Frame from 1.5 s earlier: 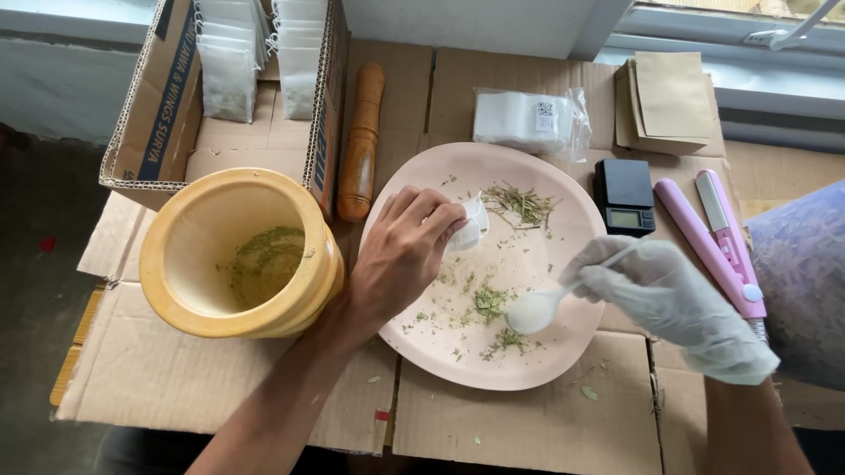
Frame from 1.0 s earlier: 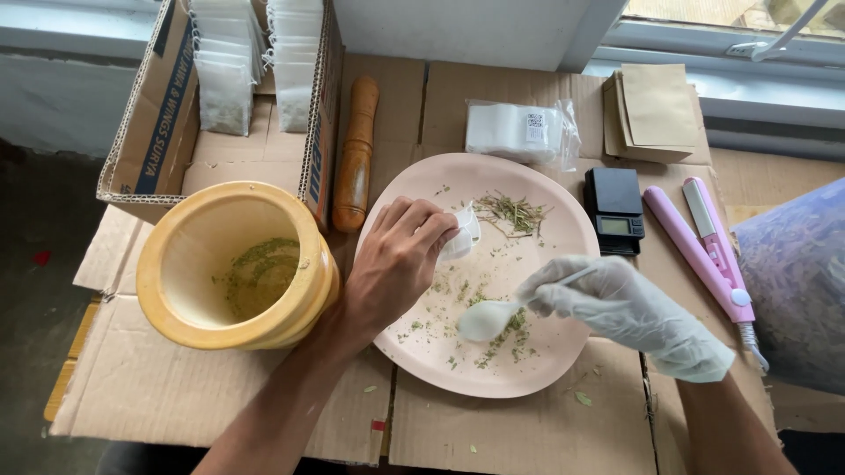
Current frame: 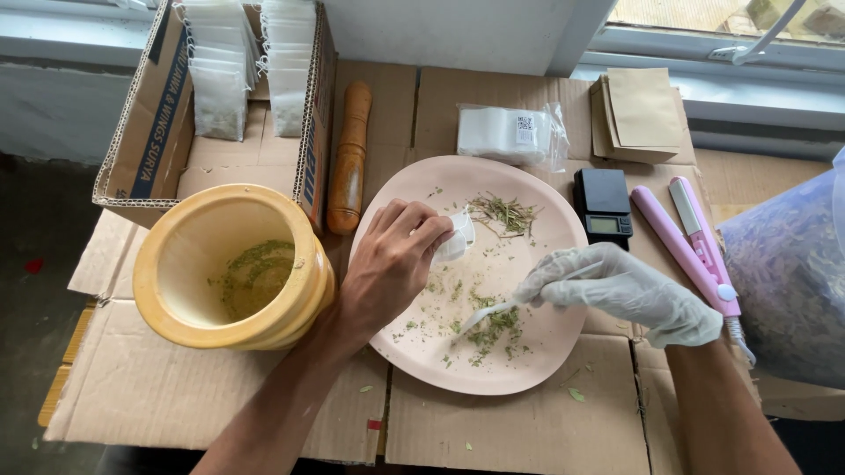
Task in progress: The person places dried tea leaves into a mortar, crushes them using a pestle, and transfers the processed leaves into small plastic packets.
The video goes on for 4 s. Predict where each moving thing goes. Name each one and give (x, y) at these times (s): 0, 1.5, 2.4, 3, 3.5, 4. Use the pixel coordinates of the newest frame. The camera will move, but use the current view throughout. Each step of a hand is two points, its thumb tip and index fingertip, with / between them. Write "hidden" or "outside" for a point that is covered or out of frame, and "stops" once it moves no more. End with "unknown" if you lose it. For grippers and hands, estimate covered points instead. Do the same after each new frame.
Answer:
white plastic spoon: (499, 307) (562, 288) (475, 297) (531, 237) (496, 230) (464, 248)
small white tea bag: (456, 237) (456, 242) (454, 240) (449, 231) (462, 239) (431, 207)
left hand: (443, 234)/(446, 232) (445, 237)/(448, 232) (443, 234)/(447, 238) (421, 235)/(439, 223) (454, 246)/(458, 237) (422, 205)/(421, 213)
right hand: (548, 298)/(520, 298) (601, 273)/(575, 276) (496, 279)/(492, 279) (580, 227)/(555, 228) (497, 244)/(480, 249) (496, 226)/(484, 236)

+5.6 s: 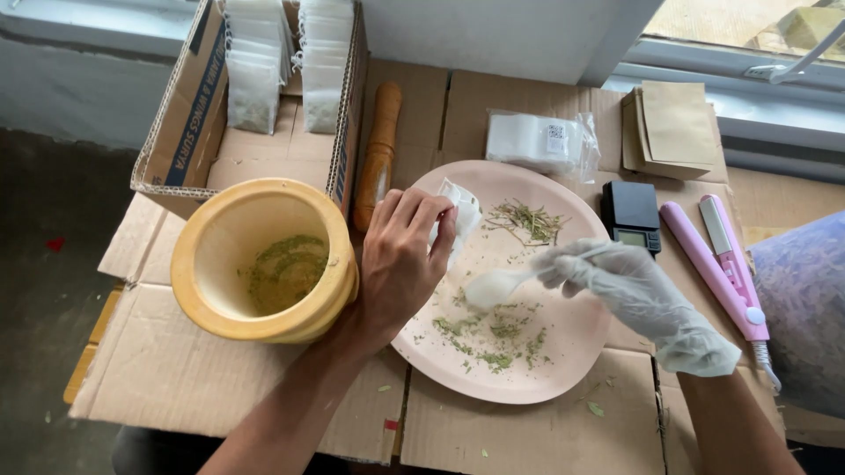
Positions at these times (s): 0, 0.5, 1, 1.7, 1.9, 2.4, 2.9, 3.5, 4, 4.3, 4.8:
white plastic spoon: (519, 277) (538, 315) (521, 297) (537, 306) (523, 311) (576, 270) (558, 286) (601, 293) (558, 312) (551, 308) (557, 292)
small white tea bag: (461, 212) (459, 215) (460, 213) (459, 213) (459, 212) (469, 219) (483, 234) (490, 258) (494, 305) (494, 324) (491, 308)
left hand: (450, 209)/(450, 215) (448, 211)/(446, 212) (450, 208)/(450, 215) (449, 207)/(449, 214) (450, 210)/(450, 215) (458, 214)/(458, 219) (473, 232)/(472, 232) (467, 258)/(488, 250) (470, 292)/(492, 300) (466, 310)/(492, 315) (460, 299)/(491, 298)
right hand: (552, 268)/(538, 270) (584, 305)/(567, 315) (546, 286)/(533, 293) (557, 281)/(545, 283) (542, 284)/(530, 291) (610, 244)/(595, 251) (611, 284)/(581, 280) (627, 260)/(605, 281) (576, 269)/(571, 289) (573, 267)/(567, 294) (581, 255)/(567, 275)

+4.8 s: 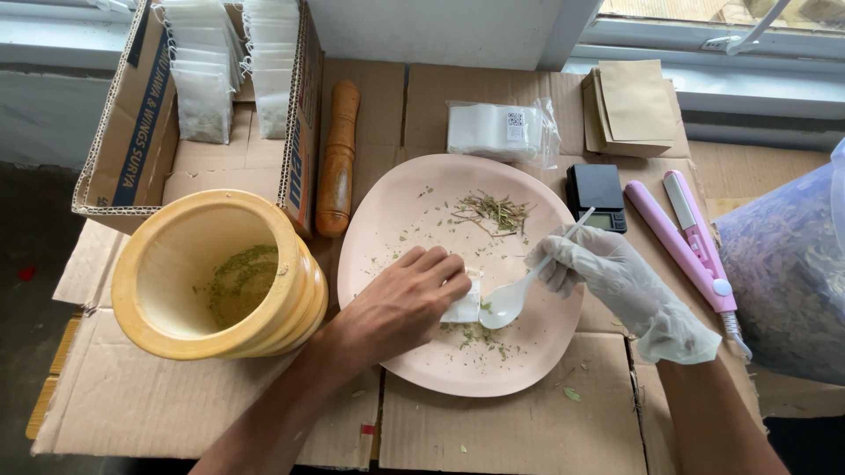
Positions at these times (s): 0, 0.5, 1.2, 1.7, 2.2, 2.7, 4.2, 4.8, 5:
white plastic spoon: (527, 281) (507, 269) (523, 296) (550, 286) (475, 294) (458, 288) (452, 299) (527, 266) (490, 288)
small white tea bag: (463, 302) (455, 277) (446, 247) (449, 249) (436, 232) stops
left hand: (432, 296)/(462, 292) (439, 271)/(448, 269) (438, 247)/(438, 240) (423, 248)/(438, 242) (418, 227)/(428, 232) (418, 220)/(420, 225) (423, 222)/(423, 228) (419, 226)/(421, 220) (426, 222)/(422, 227)
right hand: (547, 242)/(536, 263) (536, 259)/(528, 264) (550, 266)/(539, 281) (577, 253)/(557, 268) (497, 266)/(488, 285) (499, 284)/(489, 273) (475, 269)/(468, 294) (563, 236)/(543, 248) (518, 264)/(509, 275)

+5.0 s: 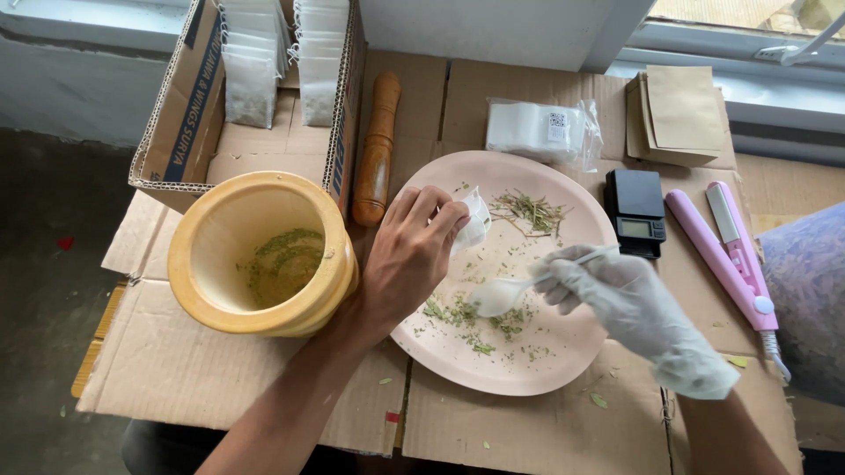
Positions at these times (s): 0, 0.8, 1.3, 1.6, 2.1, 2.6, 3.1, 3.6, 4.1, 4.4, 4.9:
white plastic spoon: (526, 286) (567, 230) (531, 214) (556, 195) (557, 265) (556, 296) stops
small white tea bag: (471, 222) (474, 227) (490, 226) (485, 235) (483, 231) (501, 242) (526, 236) (527, 248) (521, 245) (517, 246) (516, 250)
left hand: (465, 216)/(460, 222) (444, 230)/(467, 220) (469, 231)/(491, 211) (477, 226)/(480, 187) (473, 224)/(465, 210) (491, 238)/(478, 225) (494, 241)/(496, 229) (507, 254)/(506, 241) (506, 254)/(501, 241) (503, 251)/(500, 246) (499, 250)/(490, 247)
right hand: (554, 265)/(543, 276) (626, 218)/(595, 219) (574, 212)/(550, 203) (616, 197)/(595, 181) (591, 245)/(581, 266) (508, 287)/(517, 238) (504, 254)/(500, 233) (485, 265)/(488, 245) (496, 275)/(498, 263) (517, 259)/(490, 252) (486, 291)/(499, 251)

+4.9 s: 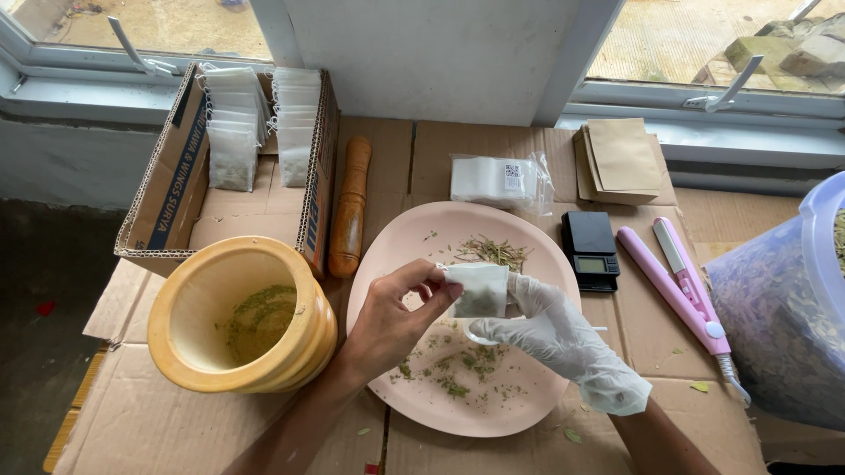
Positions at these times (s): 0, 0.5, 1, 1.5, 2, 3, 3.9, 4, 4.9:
left hand: (461, 291)/(454, 289) (463, 292)/(453, 295) (461, 290)/(447, 295) (455, 293)/(447, 292) (453, 291)/(445, 291) (475, 327)/(460, 323) (468, 303)/(455, 304) stops
right hand: (451, 331)/(462, 292) (449, 315)/(459, 297) (472, 305)/(475, 293) (586, 255)/(598, 242) (608, 252)/(608, 238) (478, 299)/(487, 284) (467, 326)/(480, 295) (460, 335)/(474, 321) (483, 302)/(484, 284)

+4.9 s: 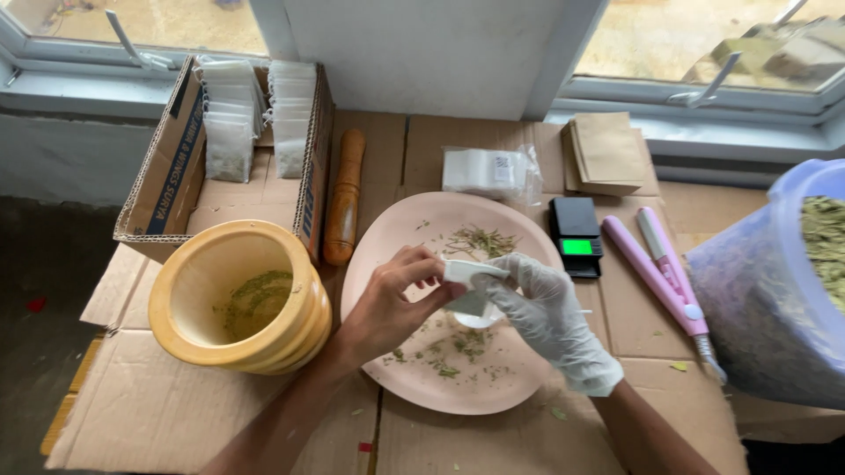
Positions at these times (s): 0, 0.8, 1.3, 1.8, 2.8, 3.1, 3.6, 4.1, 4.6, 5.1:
small white tea bag: (471, 285) (591, 205) (594, 207) (593, 206) (277, 128) (273, 142) (276, 149) (270, 132) (280, 156) (280, 156)
left hand: (461, 290)/(453, 288) (534, 227)/(544, 205) (568, 214)/(574, 204) (567, 212)/(572, 206) (265, 120)/(246, 128) (269, 160)/(243, 64) (298, 175)/(259, 71) (298, 172)/(259, 72) (281, 117)/(261, 49) (409, 214)/(415, 198)
right hand: (475, 286)/(475, 269) (598, 193)/(607, 186) (606, 195)/(621, 178) (609, 193)/(623, 178) (283, 110)/(267, 85) (266, 119)/(254, 115) (246, 109)/(238, 97) (259, 121)/(254, 95) (415, 215)/(401, 193) (462, 288)/(457, 268)

